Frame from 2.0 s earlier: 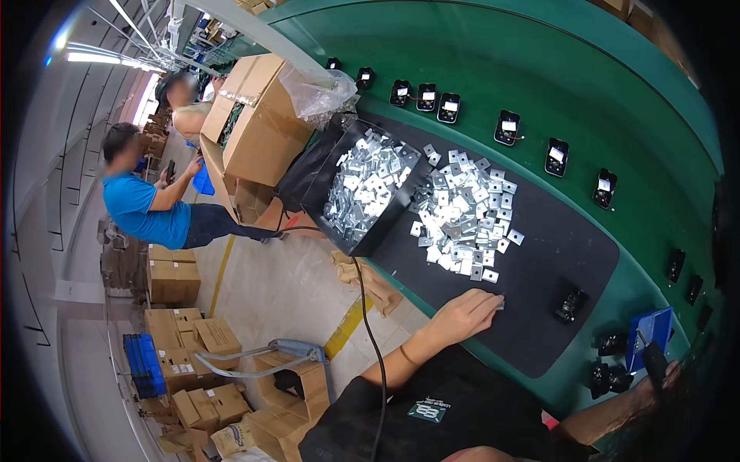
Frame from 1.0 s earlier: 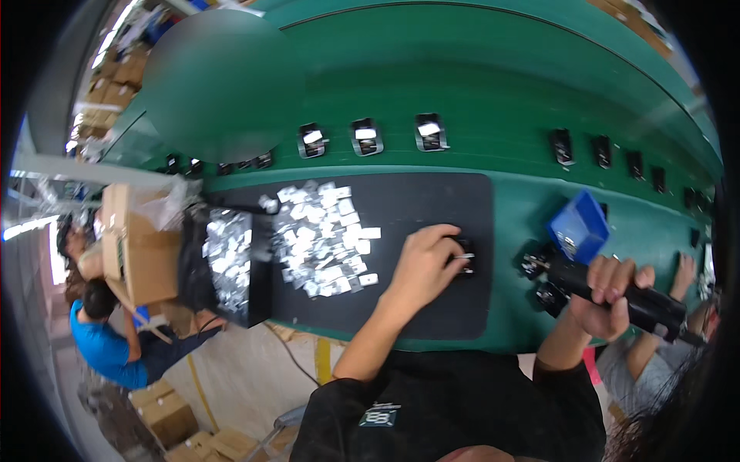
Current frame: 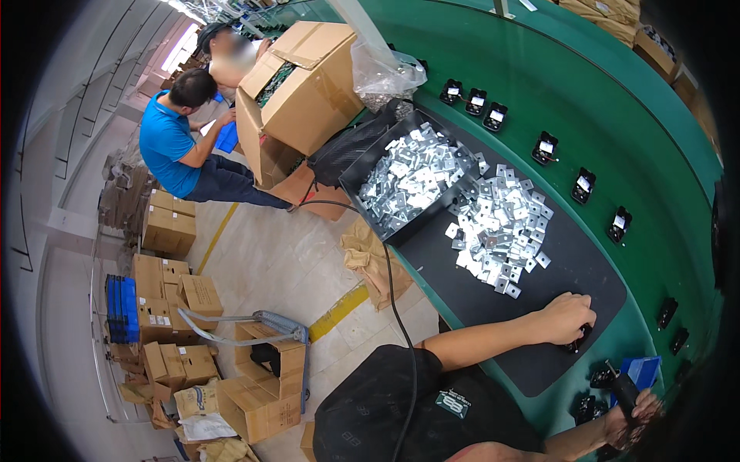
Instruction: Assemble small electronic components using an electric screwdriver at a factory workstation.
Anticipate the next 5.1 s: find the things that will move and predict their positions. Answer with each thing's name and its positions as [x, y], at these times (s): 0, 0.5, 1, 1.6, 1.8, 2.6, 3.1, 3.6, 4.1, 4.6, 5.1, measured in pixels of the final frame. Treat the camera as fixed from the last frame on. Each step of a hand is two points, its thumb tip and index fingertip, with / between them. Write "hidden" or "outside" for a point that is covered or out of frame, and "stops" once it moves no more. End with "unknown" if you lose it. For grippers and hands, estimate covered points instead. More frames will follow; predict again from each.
black electric screwdriver: [628, 398] [632, 416] [629, 420] [631, 406] [631, 396] [625, 413] [622, 400] [618, 391] [619, 385] [622, 395] [650, 433]
black plastic housing: [578, 336] [587, 328] [593, 332] [593, 332] [593, 332] [593, 332] [593, 332] [587, 336] [585, 337] [580, 338] [636, 264]
small square metal plate: [575, 327] [578, 327] [583, 332] [583, 332] [583, 332] [583, 332] [583, 332] [581, 334] [580, 334] [580, 334] [636, 260]
left hand: [578, 337]/[587, 328] [565, 334]/[585, 318] [571, 358]/[582, 352] [570, 354]/[579, 345] [567, 360]/[593, 326] [567, 355]/[577, 347] [555, 358]/[592, 311] [559, 355]/[588, 321] [557, 354]/[587, 321] [556, 352]/[586, 322] [618, 278]/[639, 248]
right hand: [636, 433]/[648, 416] [629, 435]/[651, 424] [619, 438]/[643, 428] [620, 418]/[641, 409] [622, 402]/[639, 395] [614, 425]/[637, 418] [605, 391]/[629, 390] [603, 373]/[625, 373] [600, 365]/[618, 368] [606, 385]/[628, 383] unknown

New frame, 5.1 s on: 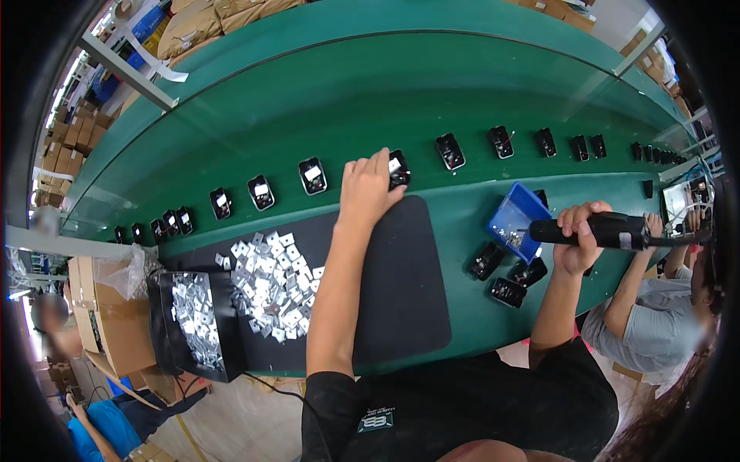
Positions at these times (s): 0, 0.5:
black electric screwdriver: [587, 231] [556, 193]
black plastic housing: [397, 169] [392, 144]
small square metal plate: [394, 165] [391, 142]
left hand: [400, 193]/[386, 154] [381, 312]/[321, 239]
right hand: [584, 231]/[597, 208] [538, 193]/[550, 170]

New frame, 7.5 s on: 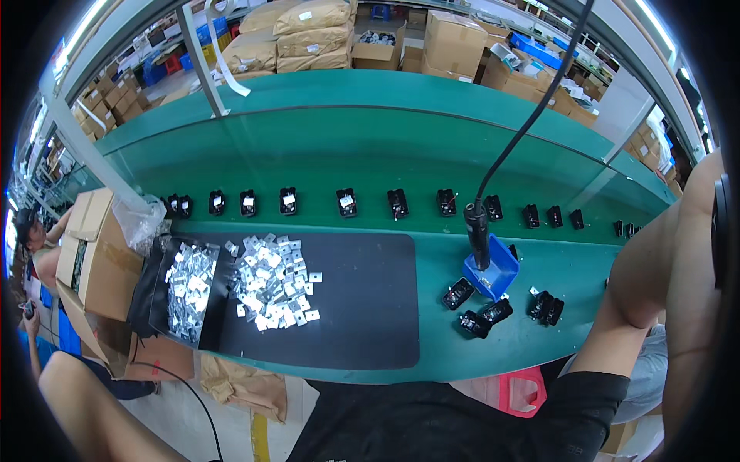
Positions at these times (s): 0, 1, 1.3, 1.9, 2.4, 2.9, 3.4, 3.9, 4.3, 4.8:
black electric screwdriver: [478, 234] [478, 234] [478, 234] [489, 236] [564, 315] [485, 293] [537, 284] [515, 255] [535, 264] [505, 275]
black plastic housing: [398, 204] [398, 204] [398, 204] [398, 204] [385, 208] [365, 276] [360, 279] [368, 285] [373, 279] [373, 279]
small square metal plate: hidden hidden hidden [320, 277] [383, 215] [366, 282] hidden hidden hidden [373, 278]

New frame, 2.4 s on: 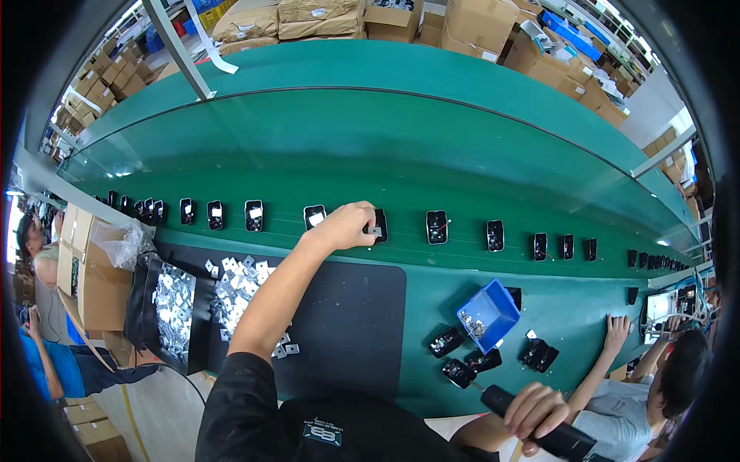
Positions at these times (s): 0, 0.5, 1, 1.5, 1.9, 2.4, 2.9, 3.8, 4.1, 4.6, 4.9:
black electric screwdriver: [539, 425] [462, 387] [524, 384] [515, 322] [531, 356] [480, 397] [461, 403] [456, 397] [456, 397] [451, 394] [451, 390]
black plastic housing: [377, 225] [346, 311] [341, 312] [350, 318] stops
small square metal plate: [375, 232] [348, 315] hidden hidden hidden [354, 317] stops
left hand: [371, 239]/[367, 228] [346, 325]/[342, 314] [339, 313]/[336, 291] [347, 321]/[353, 303] [388, 346]/[391, 332] [396, 369]/[403, 353] [389, 375]/[392, 359] [380, 373]/[395, 356] [379, 373]/[391, 351] [377, 376]/[387, 357] [382, 377]/[385, 360]
right hand: [519, 449]/[541, 430] [440, 408]/[455, 381] [524, 401]/[544, 381] [503, 311]/[523, 302] [535, 363]/[557, 344] [497, 427]/[522, 398] [474, 434]/[502, 406] [479, 424]/[503, 393] [479, 425]/[503, 393] [463, 421]/[490, 388] [463, 419]/[486, 385]

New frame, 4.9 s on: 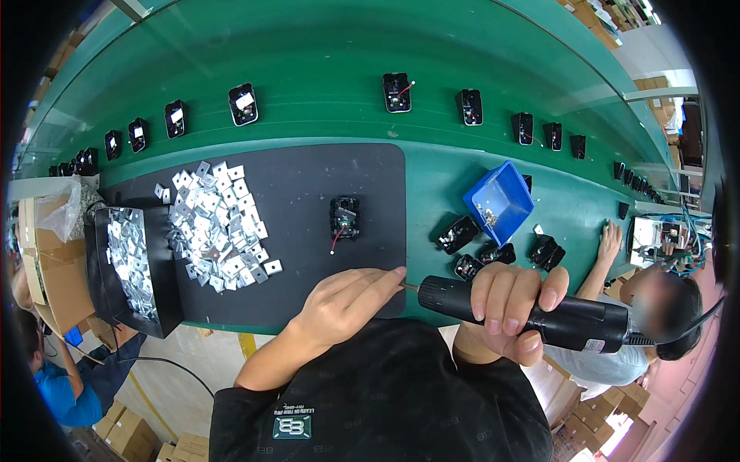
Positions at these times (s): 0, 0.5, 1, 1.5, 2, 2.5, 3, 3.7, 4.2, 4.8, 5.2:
black electric screwdriver: [523, 312] [517, 298] [508, 290] [506, 285] [511, 283] [507, 278] [503, 276] [459, 236] [460, 231] [454, 235] [528, 272]
black plastic housing: [345, 217] [341, 218] [340, 225] [330, 217] [325, 214] [333, 211] [338, 211] [358, 227] [364, 224] [366, 219] [346, 192]
small square metal plate: [345, 215] [344, 216] [344, 221] [340, 217] [337, 213] [333, 208] [337, 208] [351, 213] [362, 216] [363, 212] [343, 187]
left hand: [395, 291]/[399, 268] [341, 229]/[337, 209] [344, 227]/[340, 206] [331, 225]/[339, 216] [325, 223]/[327, 212] [330, 208]/[333, 187] [332, 218]/[336, 188] [368, 247]/[363, 189] [373, 247]/[360, 196] [372, 242]/[366, 194] [351, 215]/[343, 165]
right hand: [528, 347]/[551, 299] [514, 326]/[532, 279] [499, 314]/[512, 271] [485, 302]/[501, 261] [474, 291]/[496, 257] [467, 288]/[490, 250] [470, 288]/[488, 251] [421, 231]/[448, 205] [422, 226]/[446, 198] [400, 230]/[429, 215] [477, 291]/[538, 226]

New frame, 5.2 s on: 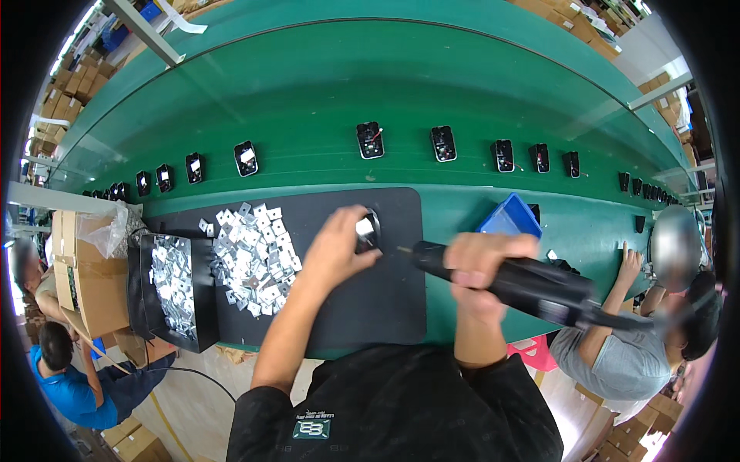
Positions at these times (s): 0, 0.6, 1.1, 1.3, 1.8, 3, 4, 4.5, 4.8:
black electric screwdriver: [505, 280] [585, 281] [549, 236] [555, 242] [577, 257] [571, 267] [575, 275] stops
black plastic housing: [367, 231] [298, 153] stops
black plastic housing: [370, 140] [360, 148] [355, 266] [350, 260] [350, 260] [350, 260] [350, 260] [357, 257] [362, 258]
small square metal plate: [364, 226] [300, 150] stops
small square metal plate: hidden hidden hidden hidden [279, 296] [325, 269] [331, 271] [354, 260] [364, 259]
left hand: [372, 250]/[363, 208] [371, 168]/[369, 150] [362, 292]/[363, 276] [357, 302]/[356, 268] [287, 301]/[278, 289] [325, 276]/[323, 267] [329, 278]/[327, 271] [350, 266]/[348, 258] [362, 263]/[357, 255]
right hand: [465, 298]/[509, 241] [583, 280]/[604, 251] [533, 220]/[562, 207] [545, 227]/[574, 213] [579, 245]/[598, 226] [572, 256]/[594, 237] [577, 264]/[598, 246] [571, 265]/[592, 244] [571, 270]/[593, 244]

